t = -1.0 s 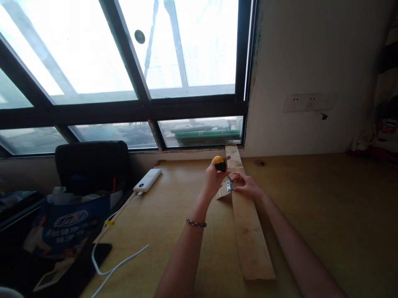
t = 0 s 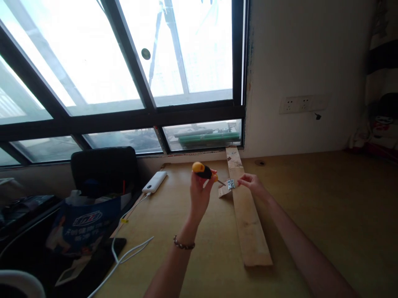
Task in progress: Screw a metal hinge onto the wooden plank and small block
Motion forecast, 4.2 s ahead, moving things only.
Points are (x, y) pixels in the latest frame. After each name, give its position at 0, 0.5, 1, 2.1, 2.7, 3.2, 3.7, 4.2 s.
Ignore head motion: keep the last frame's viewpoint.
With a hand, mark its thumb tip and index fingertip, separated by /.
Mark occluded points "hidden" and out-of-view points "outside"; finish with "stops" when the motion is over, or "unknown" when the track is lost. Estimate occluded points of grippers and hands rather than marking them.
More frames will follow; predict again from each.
yellow and black screwdriver: (206, 173) (234, 230) (241, 232) (274, 203) (277, 204) (278, 204) (273, 199) (283, 213)
left hand: (214, 178)/(209, 171) (231, 232)/(241, 227) (231, 228)/(235, 217) (230, 225)/(233, 225) (228, 225)/(231, 225) (229, 225)/(232, 225) (230, 227)/(234, 228) (230, 225)/(234, 225)
right hand: (237, 183)/(238, 183) (236, 234)/(230, 221) (246, 235)/(235, 209) (275, 212)/(275, 204) (276, 212)/(279, 203) (277, 212)/(282, 209) (269, 203)/(273, 197) (246, 217)/(247, 200)

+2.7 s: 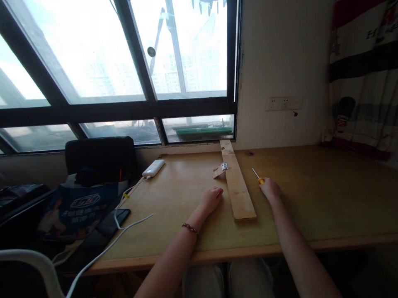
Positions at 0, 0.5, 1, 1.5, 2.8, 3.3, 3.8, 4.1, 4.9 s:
small hinged wooden block: (218, 172) (218, 172) (218, 172) (218, 172) (218, 172) (217, 171) (215, 169) (215, 168) (217, 163)
left hand: (221, 192)/(224, 194) (221, 193)/(224, 194) (223, 193)/(225, 196) (223, 192)/(226, 192) (222, 182)/(222, 180) (219, 177)/(217, 171) (220, 177)/(216, 170) stops
right hand: (260, 185)/(262, 180) (261, 185)/(265, 183) (254, 177)/(258, 173) (235, 187)/(237, 175) (235, 186)/(239, 172) (234, 183)/(236, 169) (222, 177)/(224, 165) (222, 177)/(224, 165) (242, 170)/(241, 167)

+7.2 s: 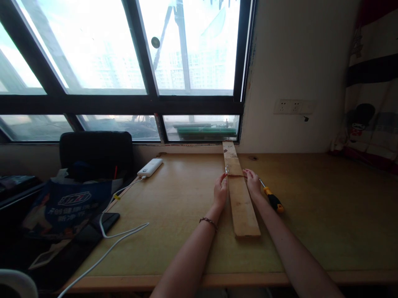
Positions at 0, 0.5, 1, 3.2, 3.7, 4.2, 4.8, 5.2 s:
small hinged wooden block: (234, 166) (234, 167) (233, 166) (218, 175) (216, 171) (222, 163) (233, 166) (234, 167)
left hand: (226, 180)/(227, 174) (225, 180)/(226, 174) (225, 180)/(226, 174) (214, 178)/(218, 177) (215, 178)/(218, 175) (223, 177)/(224, 171) (228, 179)/(229, 174) (226, 179)/(227, 173)

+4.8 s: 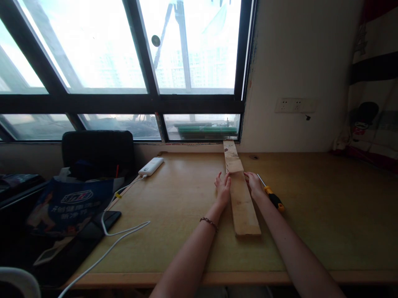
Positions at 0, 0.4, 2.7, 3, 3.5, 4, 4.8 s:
long wooden plank with metal hinge: (239, 188) (239, 188) (248, 178) (283, 172) (303, 161) (282, 173) (289, 172)
small hinged wooden block: (234, 165) (235, 166) (243, 154) (243, 154) (243, 154) (268, 148) (255, 159)
left hand: (229, 178)/(230, 173) (226, 178)/(228, 172) (240, 183)/(237, 177) (279, 187)/(273, 178) (305, 178)/(295, 165) (280, 163)/(279, 155) (259, 164)/(250, 163)
right hand: (247, 174)/(245, 173) (247, 171)/(245, 170) (253, 169)/(252, 173) (287, 166)/(284, 168) (308, 158)/(307, 162) (286, 167)/(284, 171) (293, 168)/(291, 170)

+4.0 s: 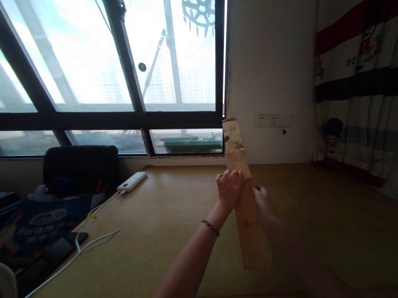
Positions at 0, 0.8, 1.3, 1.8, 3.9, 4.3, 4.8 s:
long wooden plank with metal hinge: (245, 190) (252, 189) (279, 181) (282, 163) (274, 163) (274, 163) (271, 166)
small hinged wooden block: (238, 164) (226, 175) (254, 170) (263, 155) hidden (257, 160) (253, 162)
left hand: (244, 180)/(243, 172) (224, 182)/(218, 180) (253, 175)/(247, 173) (265, 161)/(260, 158) unknown
right hand: (250, 183)/(250, 187) (257, 185)/(257, 186) (286, 182)/(285, 184) (288, 168)/(287, 170) (268, 171)/(280, 159) (268, 176)/(284, 169) (257, 175)/(271, 169)

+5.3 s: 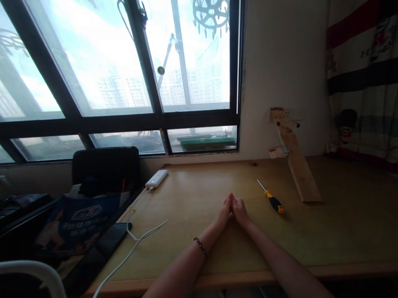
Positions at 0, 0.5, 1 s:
right hand: (230, 194)/(229, 205) (222, 201)/(220, 204) (223, 201)/(221, 207)

